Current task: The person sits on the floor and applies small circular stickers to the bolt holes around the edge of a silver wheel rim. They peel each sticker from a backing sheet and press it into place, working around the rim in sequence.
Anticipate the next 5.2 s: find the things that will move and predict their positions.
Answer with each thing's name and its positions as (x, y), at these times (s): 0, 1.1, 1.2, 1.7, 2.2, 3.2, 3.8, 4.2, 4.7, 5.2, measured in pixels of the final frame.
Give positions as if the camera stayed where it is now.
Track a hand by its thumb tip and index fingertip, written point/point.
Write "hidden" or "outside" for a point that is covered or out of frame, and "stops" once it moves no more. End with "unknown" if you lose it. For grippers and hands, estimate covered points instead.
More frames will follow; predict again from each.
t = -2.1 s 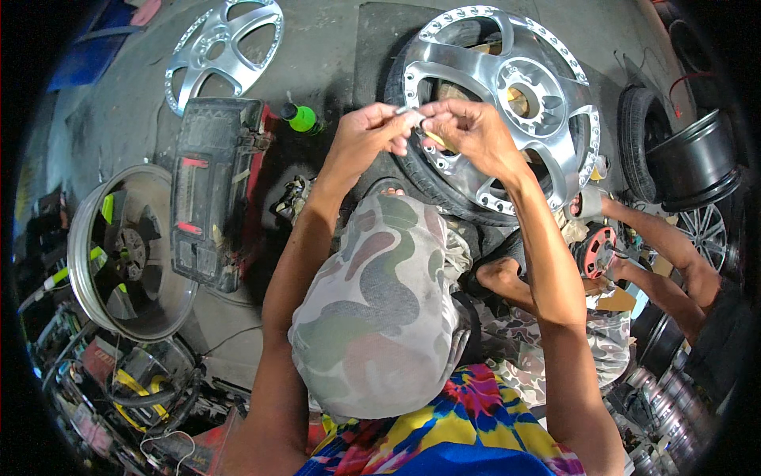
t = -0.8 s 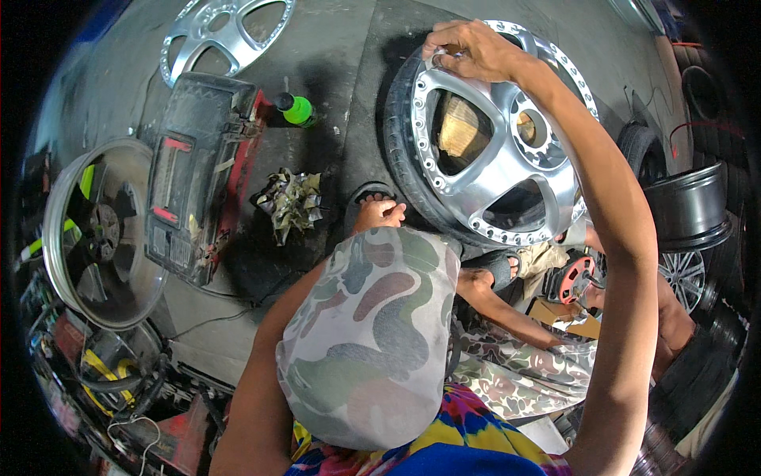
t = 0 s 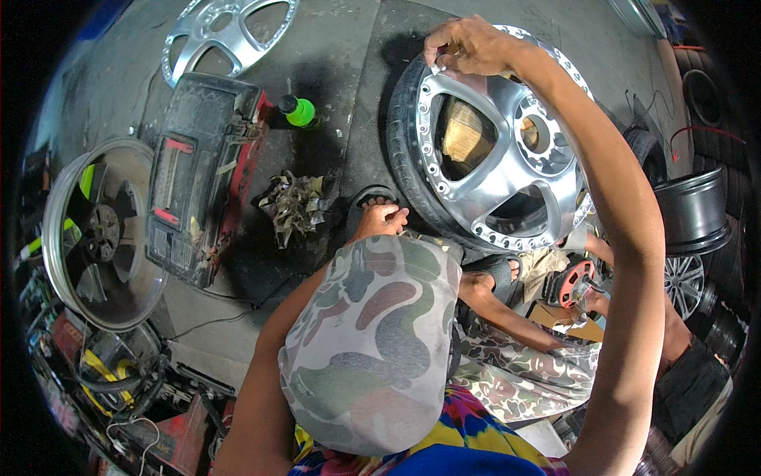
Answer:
small yellow-handled blade tool: (442, 61) (461, 61) (456, 60) (500, 82) (511, 95) (529, 130) (527, 148) (528, 160) (514, 186) (476, 205)
right hand: (446, 61)/(433, 60) (461, 68)/(452, 64) (453, 63)/(443, 57) (486, 84)/(481, 79) (500, 97)/(495, 94) (521, 133)/(518, 121) (517, 148)/(516, 136) (515, 159)/(515, 146) (500, 183)/(502, 172) (473, 207)/(475, 191)

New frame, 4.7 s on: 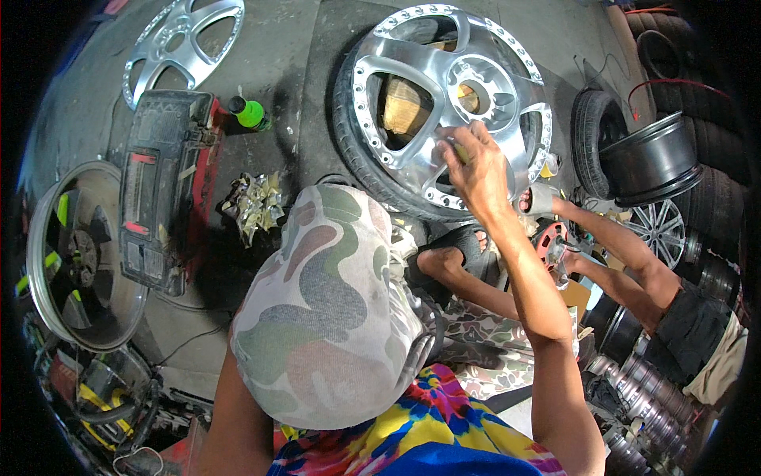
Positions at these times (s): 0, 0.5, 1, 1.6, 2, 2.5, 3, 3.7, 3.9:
small yellow-handled blade tool: (457, 148) (423, 172) (412, 178) (377, 217) (448, 206) (427, 200) (395, 191) (387, 191) (374, 183)
left hand: (362, 193)/(358, 206) (357, 191)/(355, 203) (355, 190)/(353, 203) (337, 180)/(338, 188) (424, 137)/(420, 92) (356, 156)/(370, 177) (369, 199)/(380, 182) (365, 200)/(361, 223) (358, 197)/(353, 217)
right hand: (442, 147)/(442, 136) (421, 176)/(419, 159) (408, 184)/(412, 173) (379, 222)/(383, 225) (443, 209)/(442, 210) (420, 202)/(427, 189) (390, 197)/(399, 177) (380, 192)/(395, 173) (371, 188)/(387, 167)

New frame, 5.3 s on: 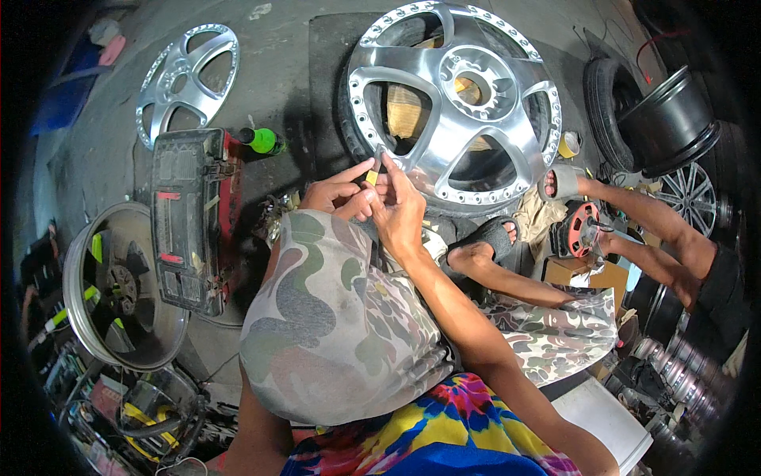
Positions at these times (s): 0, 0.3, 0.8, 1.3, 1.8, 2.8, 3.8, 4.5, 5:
small yellow-handled blade tool: (373, 174) (367, 171) (363, 164) (397, 168) (454, 185) (446, 187) (468, 93) (466, 97) (463, 90)
left hand: (365, 195)/(362, 213) (362, 195)/(357, 214) (359, 189)/(354, 206) (354, 173)/(356, 171) (395, 198)/(404, 196) (373, 169)/(377, 142) (382, 180)/(386, 151) stops
right hand: (364, 191)/(383, 156) (362, 187)/(379, 151) (357, 181)/(377, 145) (393, 179)/(409, 150) (452, 188)/(451, 184) (447, 186)/(450, 179) (451, 96)/(443, 87) (454, 102)/(448, 92) (451, 94)/(442, 85)

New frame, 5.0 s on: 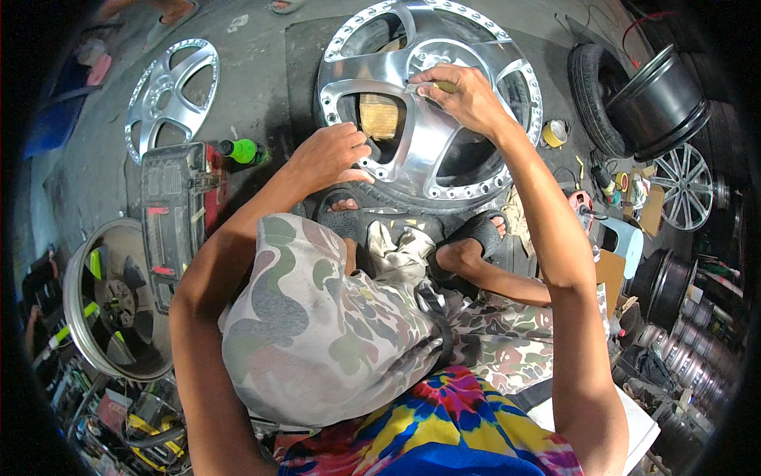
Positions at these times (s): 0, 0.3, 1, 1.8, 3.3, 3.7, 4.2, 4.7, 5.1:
small yellow-handled blade tool: (438, 86) (442, 97) (443, 87) (433, 115) (406, 194) (461, 192) (462, 184) (414, 188) (417, 192)
left hand: (361, 180)/(363, 153) (360, 181)/(362, 154) (362, 182)/(363, 154) (366, 182)/(362, 155) (367, 181)/(368, 150) (404, 154)/(409, 97) (345, 205)/(363, 171) (373, 96)/(351, 67) (397, 115)/(362, 94)
right hand: (426, 91)/(417, 82) (427, 103)/(418, 93) (428, 97)/(419, 88) (427, 124)/(420, 112) (406, 196)/(405, 178) (449, 181)/(454, 168) (452, 178)/(457, 175) (392, 187)/(406, 175) (414, 192)/(417, 187)

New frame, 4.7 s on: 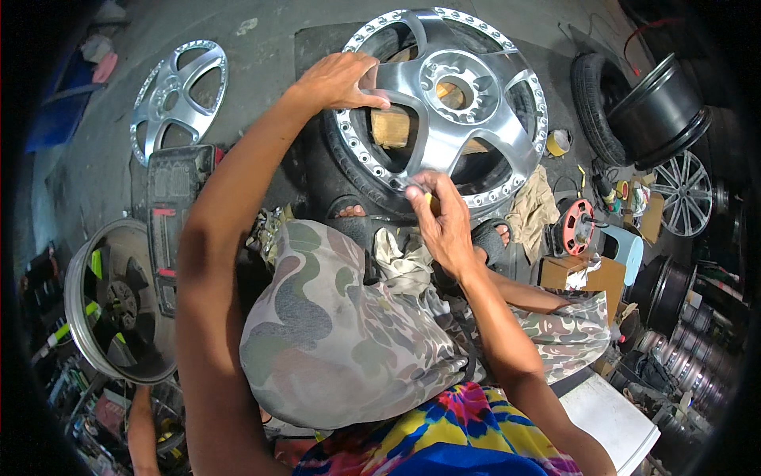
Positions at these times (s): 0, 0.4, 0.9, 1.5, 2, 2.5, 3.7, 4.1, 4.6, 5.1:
small yellow-handled blade tool: (427, 196) (429, 200) (475, 215) (476, 213) (464, 218) (461, 215) (450, 216) (449, 214) (446, 215) (428, 209)
left hand: (386, 105)/(365, 75) (410, 124)/(375, 102) (406, 142)/(377, 114) (406, 143)/(377, 115) (406, 143)/(376, 113) (405, 144)/(376, 110) (420, 166)/(383, 135) (419, 164)/(386, 132) (349, 175)/(341, 177) (369, 216)/(362, 230)
right hand: (405, 195)/(419, 184) (426, 201)/(429, 195) (472, 214)/(472, 218) (476, 210)/(477, 214) (462, 211)/(461, 216) (455, 209)/(454, 215) (446, 211)/(442, 217) (447, 211)/(441, 215) (445, 211)/(439, 215) (426, 206)/(420, 212)

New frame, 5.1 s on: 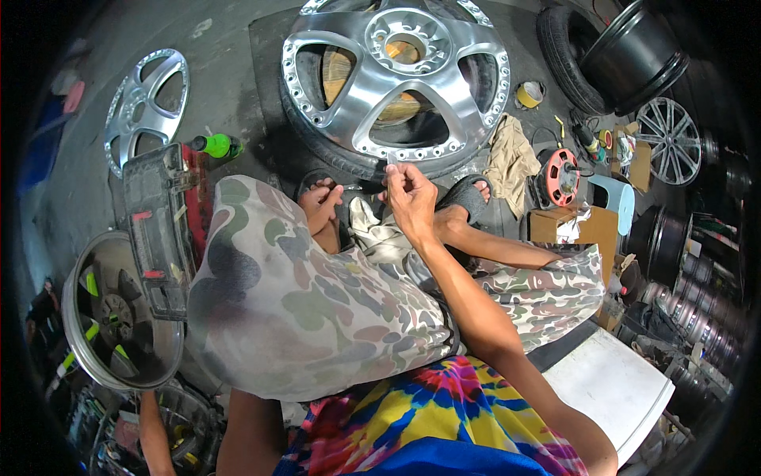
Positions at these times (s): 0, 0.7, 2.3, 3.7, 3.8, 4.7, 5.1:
small yellow-handled blade tool: (394, 170) (378, 164) (344, 192) (460, 168) (477, 170) (389, 169) (389, 168)
left hand: (339, 188)/(335, 203) (339, 190)/(334, 204) (333, 185)/(337, 190) (324, 97)/(315, 106) (332, 106)/(323, 115) (296, 171)/(311, 191) (325, 182)/(335, 195)
right hand: (391, 167)/(387, 175) (376, 166)/(372, 173) (347, 194)/(347, 201) (471, 152)/(462, 148) (486, 154)/(479, 148) (383, 175)/(384, 154) (384, 175)/(390, 156)

